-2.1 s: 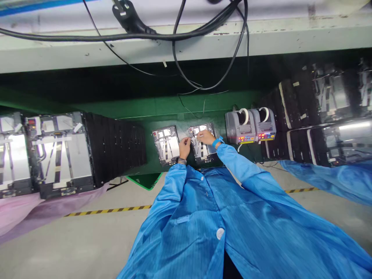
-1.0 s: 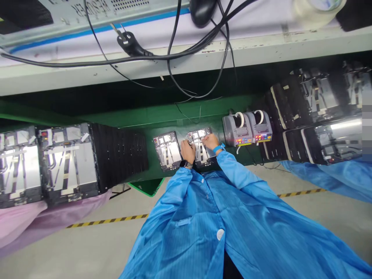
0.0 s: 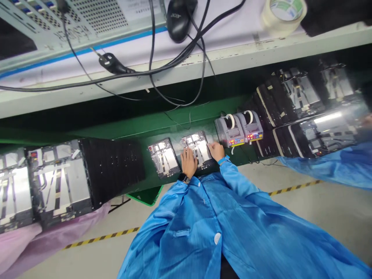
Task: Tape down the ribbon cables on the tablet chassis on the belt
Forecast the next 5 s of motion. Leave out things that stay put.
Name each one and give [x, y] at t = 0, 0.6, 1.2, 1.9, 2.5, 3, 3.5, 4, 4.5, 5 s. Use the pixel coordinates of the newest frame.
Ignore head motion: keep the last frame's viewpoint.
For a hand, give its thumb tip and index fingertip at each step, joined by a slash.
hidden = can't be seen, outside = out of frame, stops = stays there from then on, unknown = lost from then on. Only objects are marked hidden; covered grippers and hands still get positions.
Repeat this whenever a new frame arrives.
small tape strip: hidden [249, 144] [247, 145] [218, 132] [202, 121] [202, 120] [202, 120] [197, 125] [197, 124] [201, 122]
left hand: [195, 158]/[191, 149] [193, 159]/[191, 149] [197, 156]/[193, 147] [206, 137]/[197, 131] [201, 138]/[195, 133] stops
right hand: [208, 145]/[210, 149] [250, 140]/[250, 144] [251, 143]/[254, 144] [214, 141]/[219, 134] [203, 137]/[203, 121] [203, 136]/[203, 120] [203, 135]/[203, 120] [202, 138]/[198, 126] [202, 138]/[198, 126] [201, 139]/[202, 123]

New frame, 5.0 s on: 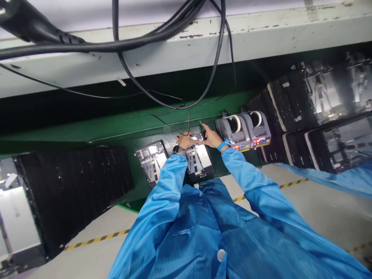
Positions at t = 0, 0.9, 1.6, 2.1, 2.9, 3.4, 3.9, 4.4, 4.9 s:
small tape strip: [201, 122] [182, 143] [174, 139] [177, 136] [182, 149] [181, 150] [180, 149] [181, 148] [183, 149]
left hand: [199, 141]/[194, 135] [179, 153]/[175, 146] [182, 149]/[179, 147] [182, 148]/[179, 147] [182, 149]/[181, 146] stops
right hand: [200, 143]/[202, 124] [185, 155]/[182, 143] [184, 147]/[173, 137] [185, 148]/[177, 136] [187, 152]/[183, 149] [187, 150]/[183, 150] [188, 150]/[183, 150] [189, 149]/[183, 149] [188, 155]/[183, 149]

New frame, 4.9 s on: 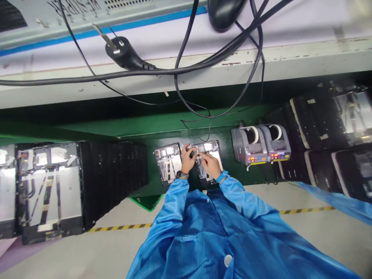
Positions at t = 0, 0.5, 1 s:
left hand: [197, 153]/[197, 150] [198, 152]/[197, 149] [209, 174]/[198, 164]
right hand: [203, 159]/[198, 153] [210, 159]/[207, 152] [220, 174]/[222, 165]

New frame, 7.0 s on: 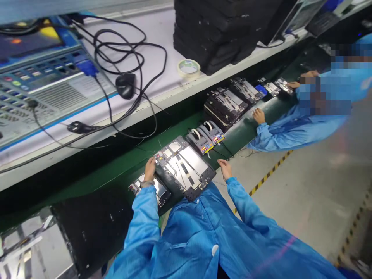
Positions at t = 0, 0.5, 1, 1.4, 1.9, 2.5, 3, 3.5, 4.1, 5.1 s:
small tape strip: [209, 155] [210, 153] [183, 168] [171, 165] [169, 163] [169, 163] [170, 162] [170, 162] [171, 163] [180, 157]
left hand: [159, 154]/[160, 155] [163, 177]/[159, 173] [166, 170]/[155, 166] [162, 174]/[156, 169] [163, 168]/[159, 164] [167, 167]/[160, 164] [166, 168]/[160, 163] [167, 167]/[160, 162] [167, 167]/[161, 162] [196, 171]/[188, 158]
right hand: [218, 160]/[218, 160] [211, 153]/[211, 157] [187, 168]/[192, 167] [175, 164]/[179, 165] [174, 163]/[179, 164] [176, 164]/[179, 164] [175, 164]/[179, 164] [174, 164]/[178, 164] [175, 163]/[179, 164] [182, 155]/[184, 159]

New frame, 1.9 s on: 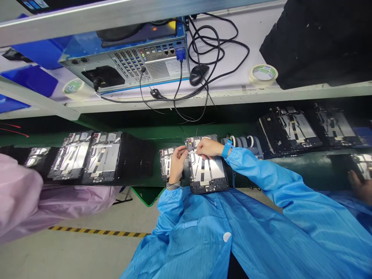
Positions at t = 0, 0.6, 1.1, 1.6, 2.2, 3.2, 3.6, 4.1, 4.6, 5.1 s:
small tape strip: [194, 151] [194, 151] [195, 151] [195, 151] [195, 152] [205, 152] stops
left hand: [188, 151]/[186, 147] [190, 153]/[187, 147] [189, 153]/[188, 146] [191, 153]/[188, 146] [191, 153]/[189, 146] [211, 172]/[211, 157] [212, 172]/[211, 158] [211, 170]/[210, 158] stops
right hand: [197, 154]/[201, 156] [198, 155]/[201, 157] [198, 154]/[201, 157] [197, 154]/[200, 156] [198, 154]/[201, 157] [208, 151]/[208, 156] [206, 150]/[208, 156] [207, 149]/[208, 155] [208, 149]/[209, 152] [208, 148]/[211, 151]

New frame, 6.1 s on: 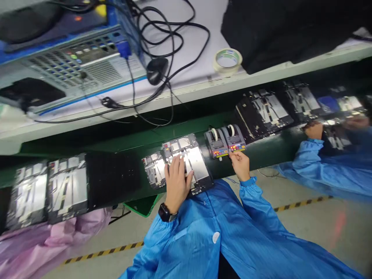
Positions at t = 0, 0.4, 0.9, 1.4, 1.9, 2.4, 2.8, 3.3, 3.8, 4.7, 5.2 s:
small tape strip: [236, 155] [239, 154] [241, 155] [242, 153] [251, 156] [196, 128] [189, 115] [181, 125] [182, 120] [186, 120] [193, 121]
left hand: [191, 172]/[186, 158] [180, 167]/[171, 156] [170, 159]/[165, 153] [169, 158]/[164, 153] [188, 149]/[180, 137] [192, 145]/[188, 134] stops
right hand: [230, 152]/[232, 158] [239, 154]/[241, 157] [239, 155]/[240, 157] [237, 153]/[242, 155] [241, 155]/[250, 157] [196, 140]/[198, 118] [196, 138]/[194, 115] [195, 141]/[183, 126] [194, 139]/[183, 123] [192, 146]/[187, 122] [193, 140]/[194, 121]

